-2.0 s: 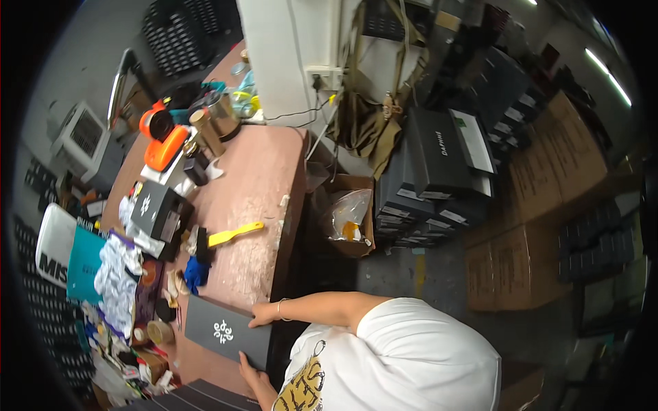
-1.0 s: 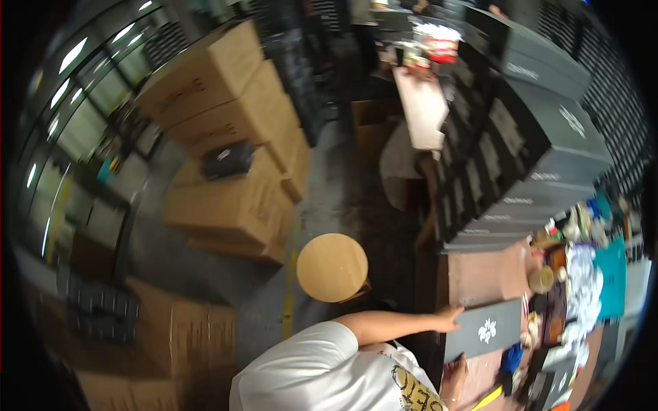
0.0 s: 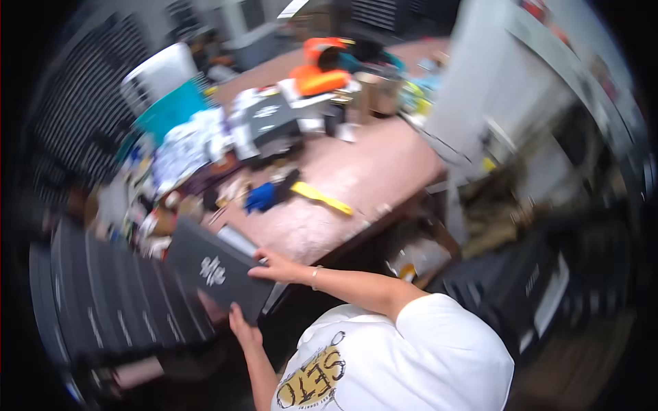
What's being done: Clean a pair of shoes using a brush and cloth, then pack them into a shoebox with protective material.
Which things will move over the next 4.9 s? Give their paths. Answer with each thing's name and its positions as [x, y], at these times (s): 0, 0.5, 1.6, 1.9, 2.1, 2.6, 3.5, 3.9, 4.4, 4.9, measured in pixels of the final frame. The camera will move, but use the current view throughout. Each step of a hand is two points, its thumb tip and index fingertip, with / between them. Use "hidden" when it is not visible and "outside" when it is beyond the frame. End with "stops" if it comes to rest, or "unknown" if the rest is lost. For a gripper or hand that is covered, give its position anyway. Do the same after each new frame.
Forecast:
dark gray shoebox lid with white logo: [216, 271] [313, 264] [211, 264] [210, 288] stops
dark gray shoebox lid with white logo: [495, 339] [495, 339] [486, 340] [484, 346] [487, 358] [493, 352] [511, 338] [530, 338] [525, 350] [337, 261]
white-lined box lid with green sticker: [551, 296] [551, 296] [551, 296] [551, 296] [551, 296] [552, 330] [539, 270] stops
white-lined shoebox tray: [520, 347] [520, 347] [520, 347] [520, 347] [520, 347] [551, 359] [521, 306] stops
left hand: [231, 306]/[231, 298] [274, 292]/[294, 285] [202, 273]/[204, 272] [388, 338]/[397, 320] [489, 375]/[522, 363] [523, 367]/[528, 361] [487, 343]/[480, 331] [497, 345]/[489, 330] [372, 268]/[371, 245] [291, 249]/[279, 245]
right hand: [250, 276]/[253, 261] [386, 335]/[384, 332] [488, 352]/[485, 348] [485, 358]/[486, 351] [484, 361]/[486, 352] [481, 368]/[484, 357] [503, 354]/[498, 352] [520, 352]/[517, 345] [497, 390]/[516, 371] [382, 276]/[376, 267]

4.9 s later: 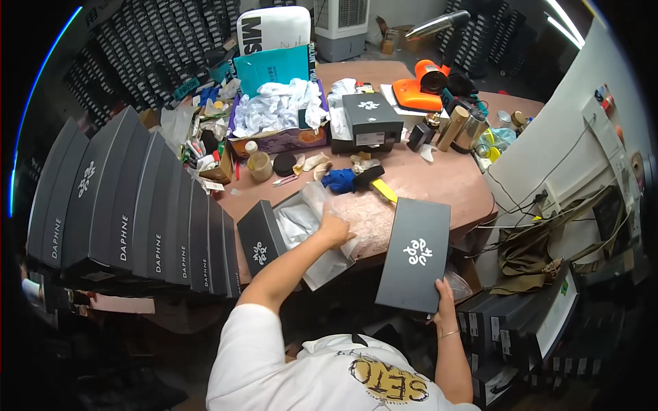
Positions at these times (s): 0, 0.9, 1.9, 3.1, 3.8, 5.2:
dark gray shoebox lid with white logo: [261, 245] [261, 245] [261, 245] [261, 245] [362, 219] [502, 360]
dark shoebox base with wrapped contents: [311, 239] [298, 242] [315, 258] [439, 211] [444, 219] [444, 219]
dark gray shoebox lid with white logo: [415, 254] [332, 216] [305, 240] [452, 189] [461, 192] [461, 192]
white tissue paper sheet: [327, 209] [295, 235] hidden hidden hidden hidden
left hand: [355, 234]/[342, 228] [311, 272]/[306, 270] [302, 273]/[297, 271] [348, 243]/[333, 219] [346, 282]/[342, 251] [489, 361]/[478, 353]
right hand: [438, 280]/[432, 272] [365, 228]/[356, 232] [330, 242]/[339, 242] [474, 213]/[461, 213] [347, 257]/[366, 230] [514, 368]/[511, 368]

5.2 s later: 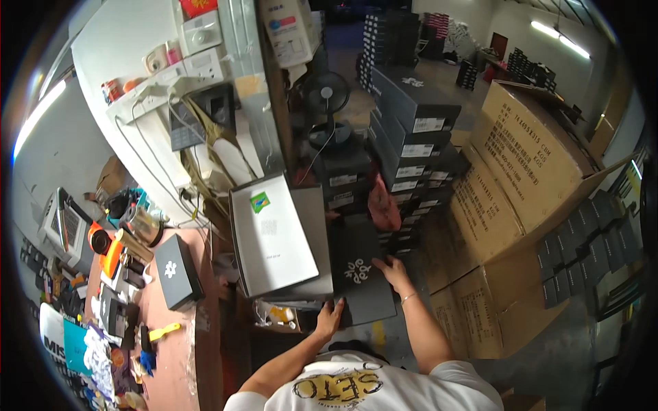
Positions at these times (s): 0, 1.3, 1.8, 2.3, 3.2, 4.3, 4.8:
dark gray Daphne shoebox: hidden hidden hidden outside [169, 385] [181, 401] [177, 398]
blue cloth: [147, 361] [147, 361] [147, 361] [147, 361] [147, 361] [151, 384] [148, 397]
left hand: [340, 300]/[335, 302] [204, 398]/[202, 393] outside outside [171, 400]/[180, 397] outside outside

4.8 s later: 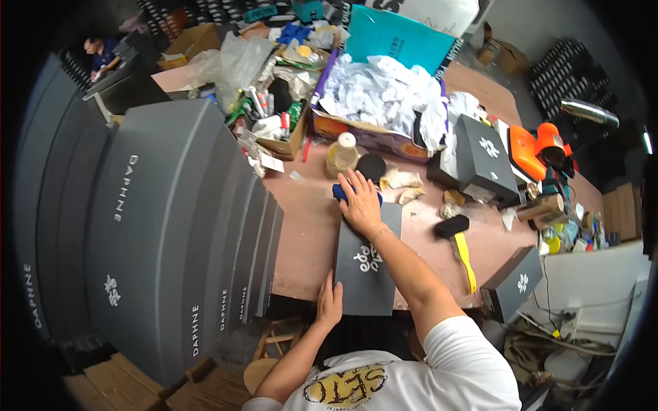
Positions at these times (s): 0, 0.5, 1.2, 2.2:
dark gray Daphne shoebox: [368, 258] [365, 257] [353, 249] [351, 253]
blue cloth: [353, 194] [376, 202] [335, 267] [391, 222]
left hand: [339, 283]/[330, 270] [337, 283]/[330, 270] [309, 276]/[315, 269] [321, 275]/[315, 275]
right hand: [344, 205]/[344, 181] [366, 207]/[370, 187] [330, 293]/[329, 273] [482, 296]/[504, 275]

